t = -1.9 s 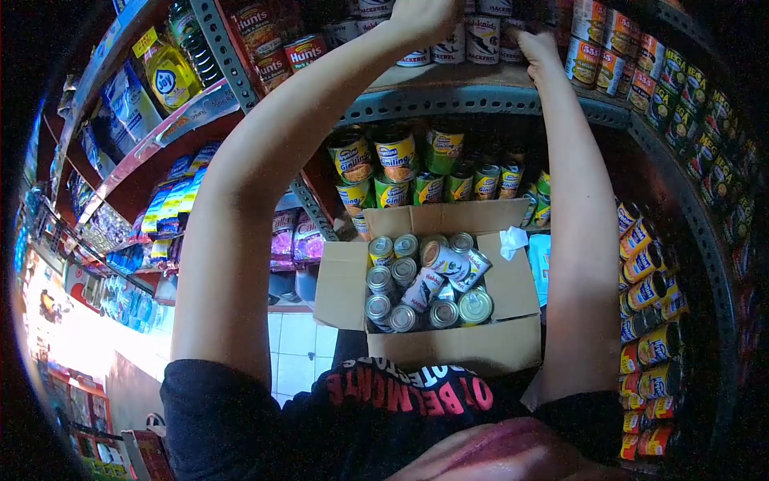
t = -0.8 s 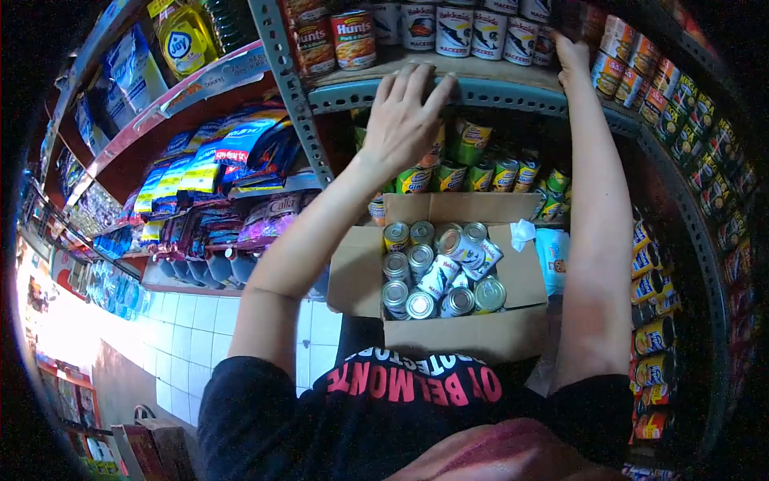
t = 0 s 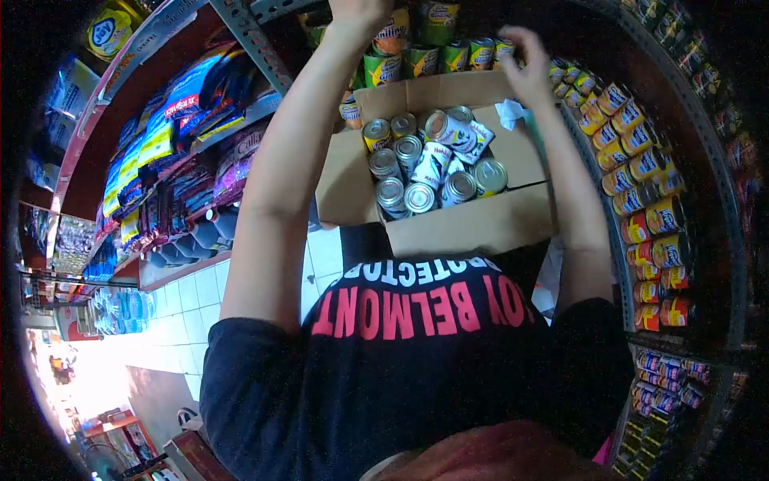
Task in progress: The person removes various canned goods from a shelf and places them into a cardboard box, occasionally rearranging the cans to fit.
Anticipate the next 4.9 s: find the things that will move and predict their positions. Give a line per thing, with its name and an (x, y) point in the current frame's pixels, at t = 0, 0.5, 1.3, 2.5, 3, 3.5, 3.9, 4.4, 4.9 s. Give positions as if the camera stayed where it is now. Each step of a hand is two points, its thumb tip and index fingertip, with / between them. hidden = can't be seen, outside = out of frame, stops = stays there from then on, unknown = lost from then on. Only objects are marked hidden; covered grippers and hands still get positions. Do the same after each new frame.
white Hokkaido mackerel can: (449, 130) (454, 117) outside hidden hidden hidden hidden hidden hidden
white Hokkaido mackerel can with yellow patch: (475, 142) (475, 142) (475, 142) (475, 142) (480, 142) (484, 142) (479, 118) (480, 93) (485, 22)
right hand: (497, 47)/(504, 31) (450, 141)/(452, 108) outside (434, 10)/outside unknown

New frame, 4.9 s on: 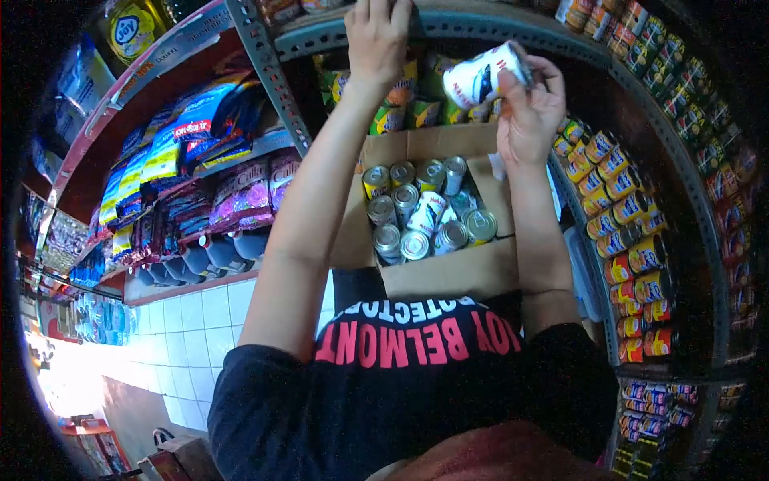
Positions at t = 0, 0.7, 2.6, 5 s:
white Hokkaido mackerel can with yellow patch: (485, 76) outside hidden hidden
white Hokkaido mackerel can: (425, 214) (425, 214) (455, 132) hidden
white mackerel can with red picture: (413, 245) (413, 245) (413, 245) (420, 229)
right hand: (500, 76)/(529, 57) outside (466, 116)/(487, 91) (418, 212)/(421, 197)

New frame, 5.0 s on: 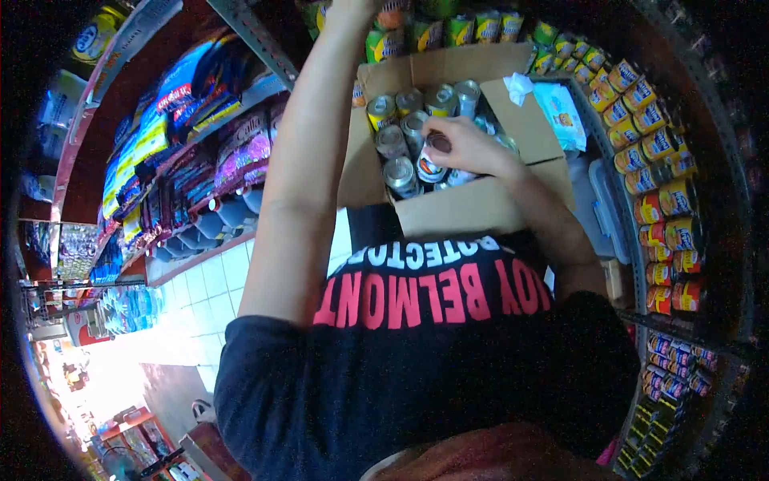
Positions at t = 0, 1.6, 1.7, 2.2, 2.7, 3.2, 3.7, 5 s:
white mackerel can with red picture: (434, 158) outside outside outside stops
slim white mackerel can: (463, 177) (463, 177) (463, 177) (463, 177) (463, 177) (471, 148) hidden hidden

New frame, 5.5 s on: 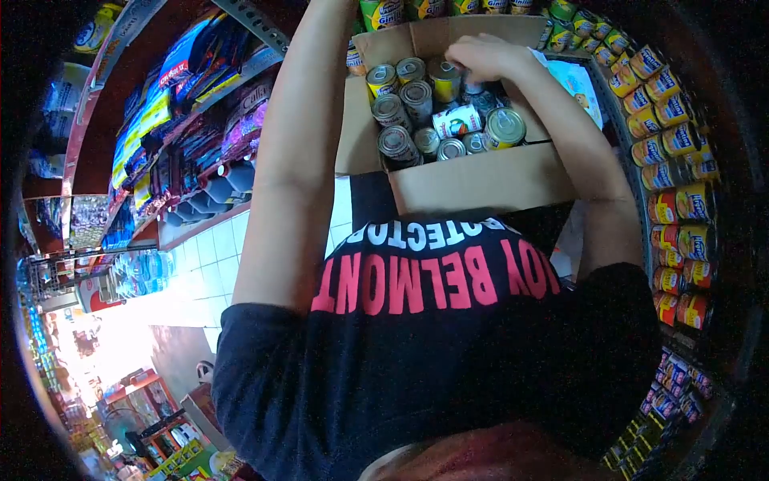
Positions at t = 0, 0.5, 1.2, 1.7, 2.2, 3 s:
slim white mackerel can with red picture: (457, 121) (513, 40) hidden hidden hidden hidden

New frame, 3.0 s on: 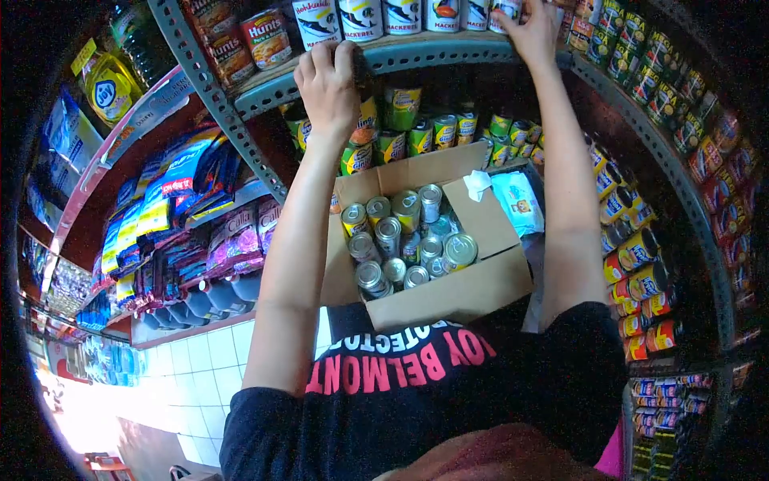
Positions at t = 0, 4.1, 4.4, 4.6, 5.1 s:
white Hokkaido mackerel can: (373, 279) hidden hidden (515, 179) outside

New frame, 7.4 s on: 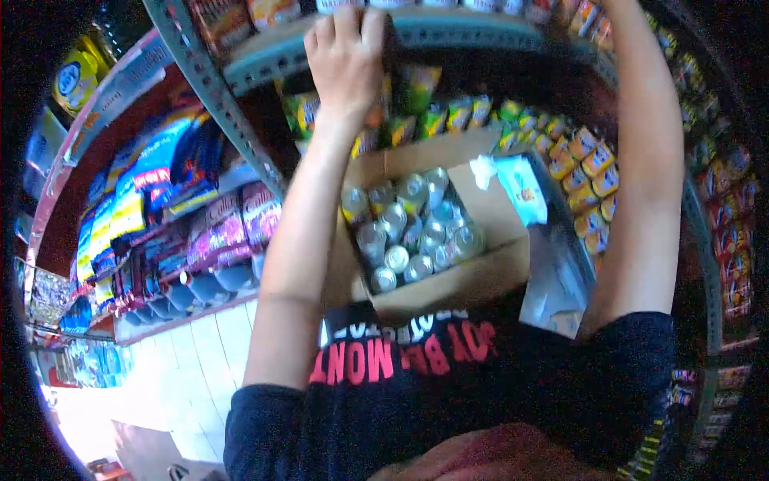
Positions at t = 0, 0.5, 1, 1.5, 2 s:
slim white can with silver lid: (435, 186) (435, 186) (448, 173) outside outside

